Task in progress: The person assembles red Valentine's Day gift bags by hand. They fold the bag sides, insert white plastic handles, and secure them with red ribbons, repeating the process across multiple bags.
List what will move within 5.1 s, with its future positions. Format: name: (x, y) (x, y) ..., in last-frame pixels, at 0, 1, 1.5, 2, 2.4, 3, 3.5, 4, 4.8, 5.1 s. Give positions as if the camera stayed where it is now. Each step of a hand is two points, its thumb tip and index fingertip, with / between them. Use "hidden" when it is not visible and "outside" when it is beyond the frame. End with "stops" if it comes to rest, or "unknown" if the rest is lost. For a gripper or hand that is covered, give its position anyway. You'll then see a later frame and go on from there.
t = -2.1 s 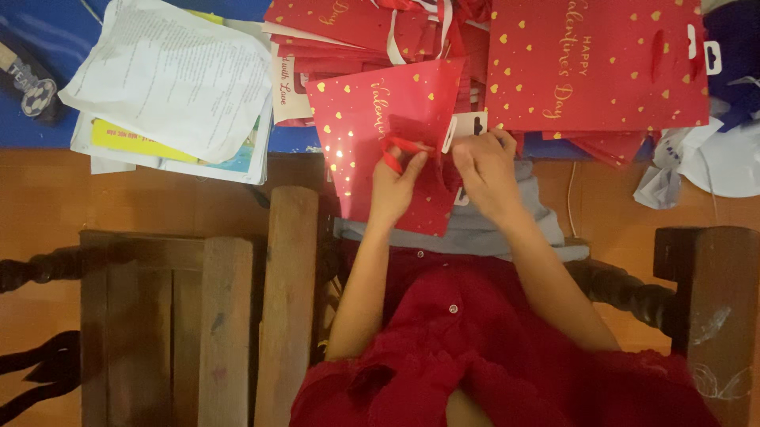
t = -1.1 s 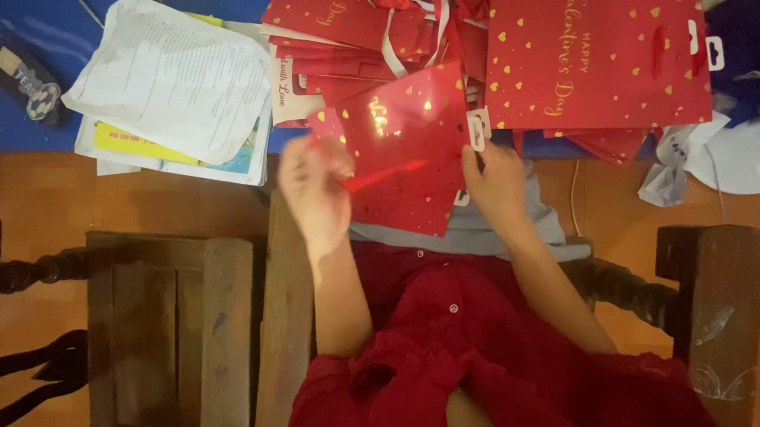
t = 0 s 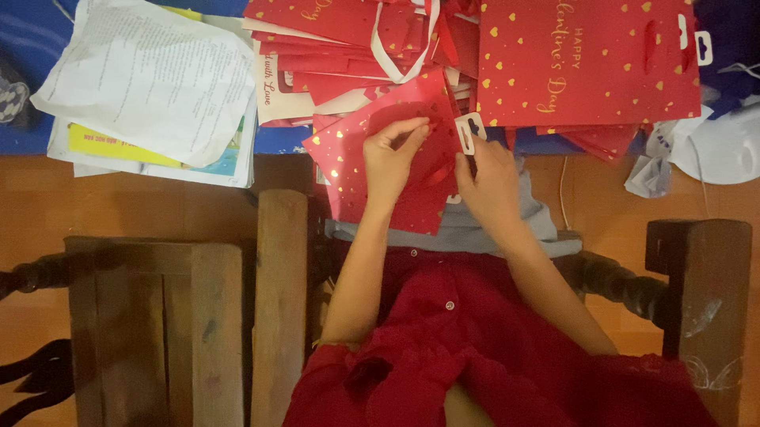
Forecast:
red Valentine's gift bag: (386, 145) (383, 148) (381, 148) (377, 154) (376, 155) (376, 160) (381, 164) stops
red ribbon handle: (427, 173) (427, 172) (424, 169) (424, 173) (420, 172) (422, 160) (439, 145) (437, 144) (480, 127) (495, 98)
left hand: (424, 129)/(425, 118) (421, 129)/(422, 121) (422, 131)/(422, 122) (423, 129)/(419, 117) (421, 136)/(419, 129) (428, 139)/(426, 138) (435, 138)/(427, 145) (431, 139)/(428, 151) (438, 144)/(432, 153) (440, 140)/(433, 150)
right hand: (459, 157)/(464, 135) (455, 164)/(458, 124) (454, 175)/(449, 121) (462, 159)/(444, 121) (467, 147)/(449, 122) (444, 151)/(441, 135) (452, 139)/(454, 132) (444, 149)/(443, 137) (489, 123)/(496, 116) (450, 152)/(449, 134)

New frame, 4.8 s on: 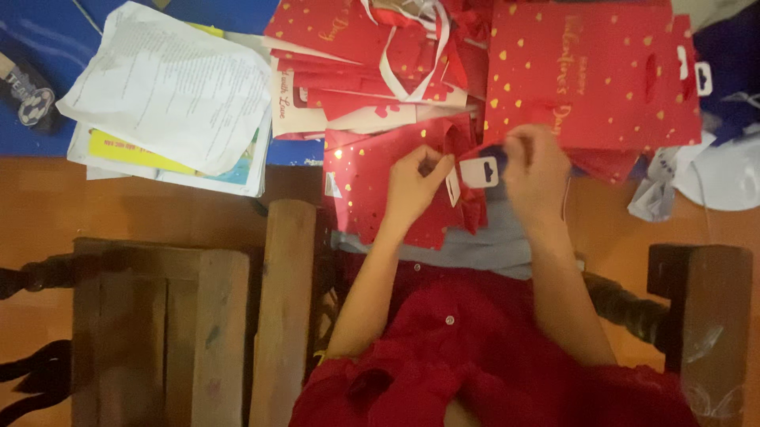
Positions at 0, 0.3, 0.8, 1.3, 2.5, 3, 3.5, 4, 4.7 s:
red Valentine's gift bag: (398, 178) (397, 176) (398, 177) (399, 174) (525, 121) (563, 145) (616, 97) (561, 72) (607, 65)
red Valentine's gift bag: (422, 237) (422, 237) (422, 237) (422, 237) (422, 237) (387, 180) (388, 178) (373, 117) (387, 129)
red ribbon handle: (493, 142) (509, 113) (499, 143) (461, 152) (607, 82) (635, 68) (686, 33) (634, 48) (679, 32)
left hand: (450, 157)/(443, 167) (452, 154)/(444, 163) (452, 158)/(439, 168) (446, 161)/(427, 175) (504, 161)/(505, 153) (463, 197)/(440, 158) (454, 199)/(439, 155) (439, 153)/(415, 113) (443, 137)/(431, 101)
right hand: (503, 138)/(510, 131) (462, 166)/(462, 148) (518, 139)/(522, 135) (466, 181)/(460, 169) (610, 127)/(635, 104) (680, 82)/(659, 67) (683, 98)/(663, 67) (583, 98)/(601, 71) (492, 97)/(498, 72)

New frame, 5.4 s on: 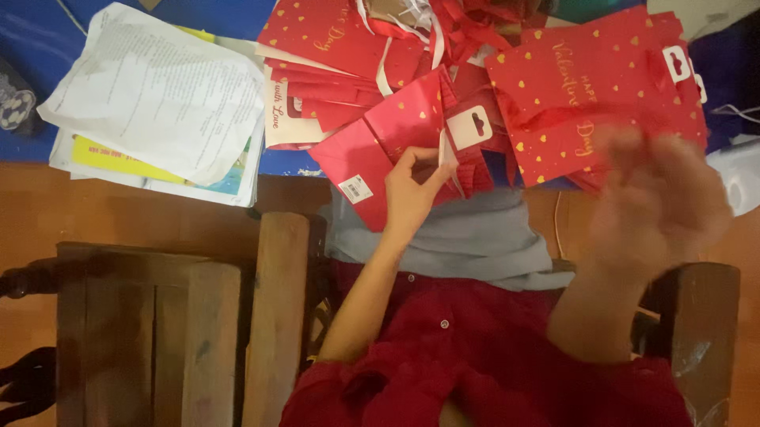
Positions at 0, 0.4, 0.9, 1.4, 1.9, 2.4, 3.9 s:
red ribbon handle: (570, 119) (462, 165) (471, 172) (462, 179) (435, 164) (433, 169) (442, 167)
left hand: (450, 163)/(441, 155) (443, 168)/(445, 155) (439, 172)/(441, 161) (442, 173)/(443, 163) (416, 159)/(417, 154) (417, 157)/(416, 155) (432, 169)/(431, 164)
right hand: (589, 177)/(584, 161) (454, 154)/(457, 148) (459, 166)/(461, 159) (456, 169)/(458, 167) (454, 173)/(455, 164) (454, 173)/(455, 166) (454, 171)/(457, 160)

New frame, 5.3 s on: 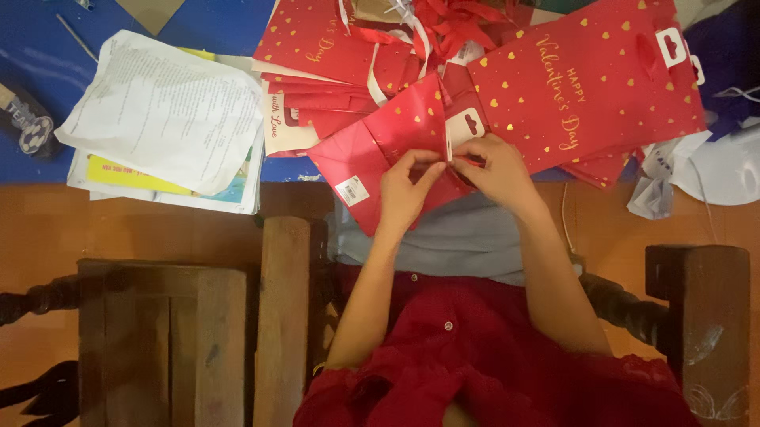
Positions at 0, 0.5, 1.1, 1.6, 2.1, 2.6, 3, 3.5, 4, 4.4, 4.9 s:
red ribbon handle: (457, 168) (456, 169) (452, 173) (433, 181) (379, 180) (425, 146) (432, 157) (431, 162) (425, 156) (422, 156) (432, 156)
left hand: (440, 165)/(434, 158) (432, 159)/(428, 157) (447, 171)/(437, 165) (424, 194)/(416, 194) (321, 201)/(332, 189) (422, 147)/(423, 128) (428, 141)/(423, 128) (423, 142)/(418, 135) (426, 144)/(421, 138) (428, 143)/(426, 145) (445, 165)/(441, 173)
right hand: (456, 162)/(455, 153) (453, 161)/(454, 155) (456, 159)/(460, 159) (456, 153)/(465, 153) (462, 148)/(469, 148) (460, 153)/(469, 146) (458, 156)/(461, 130) (458, 129)/(449, 118) (450, 141)/(439, 130) (448, 135)/(446, 130) (444, 141)/(442, 135)

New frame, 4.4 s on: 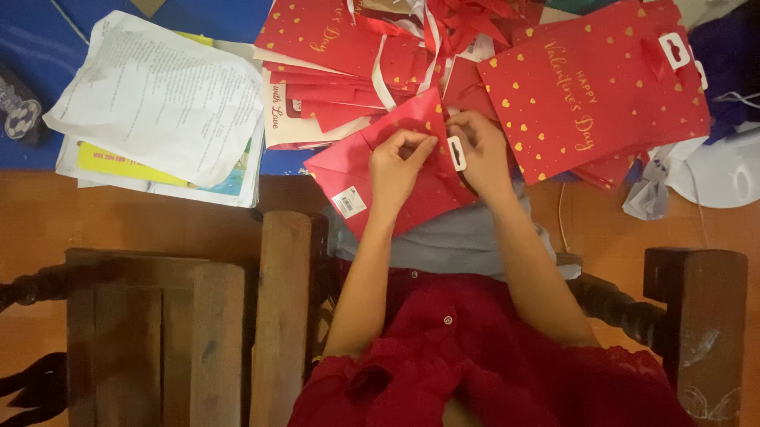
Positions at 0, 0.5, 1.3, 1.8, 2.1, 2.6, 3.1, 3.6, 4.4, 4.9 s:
red ribbon handle: (425, 152) (436, 152) (418, 145) (403, 148) (421, 144) (432, 138) (434, 141) (432, 150) stops
left hand: (432, 139)/(429, 140) (449, 161)/(444, 169) (440, 147)/(433, 126) (427, 146)/(423, 144) (417, 141)/(416, 132) (421, 137)/(422, 129) (421, 142)/(421, 130) (421, 144)/(424, 135) stops
right hand: (452, 131)/(449, 126) (447, 137)/(445, 131) (446, 139)/(445, 129) (453, 142)/(451, 133) (456, 142)/(457, 142) (443, 140)/(443, 129) (441, 143)/(442, 129) (449, 135)/(450, 125) (443, 142)/(442, 128) (447, 138)/(447, 123)

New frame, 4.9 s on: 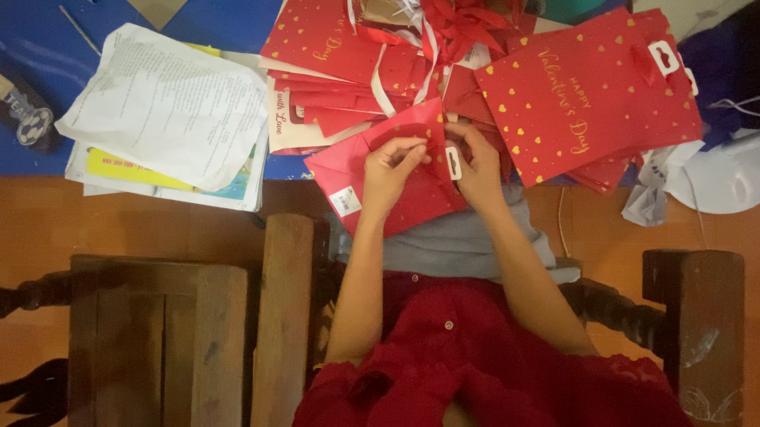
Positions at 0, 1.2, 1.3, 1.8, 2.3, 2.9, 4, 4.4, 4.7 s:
red Valentine's gift bag: (387, 167) (388, 169) (388, 169) (391, 158) (393, 155) (393, 165) (374, 130) (367, 131) (365, 132)
red ribbon handle: (435, 159) (439, 163) (438, 161) (442, 144) (447, 134) hidden hidden hidden hidden
left hand: (421, 150)/(424, 142) (440, 162)/(430, 133) (461, 178)/(437, 134) (454, 158)/(433, 131) (439, 152)/(427, 128) (457, 178)/(450, 158) (449, 166)/(438, 142) (451, 163)/(420, 123) (448, 167)/(419, 126)
right hand: (449, 143)/(448, 129) (465, 133)/(462, 136) (466, 131)/(464, 135) (471, 140)/(467, 137) (468, 145)/(464, 136) (456, 176)/(441, 140) (453, 156)/(446, 155) (464, 155)/(449, 145) (500, 89)/(498, 72)

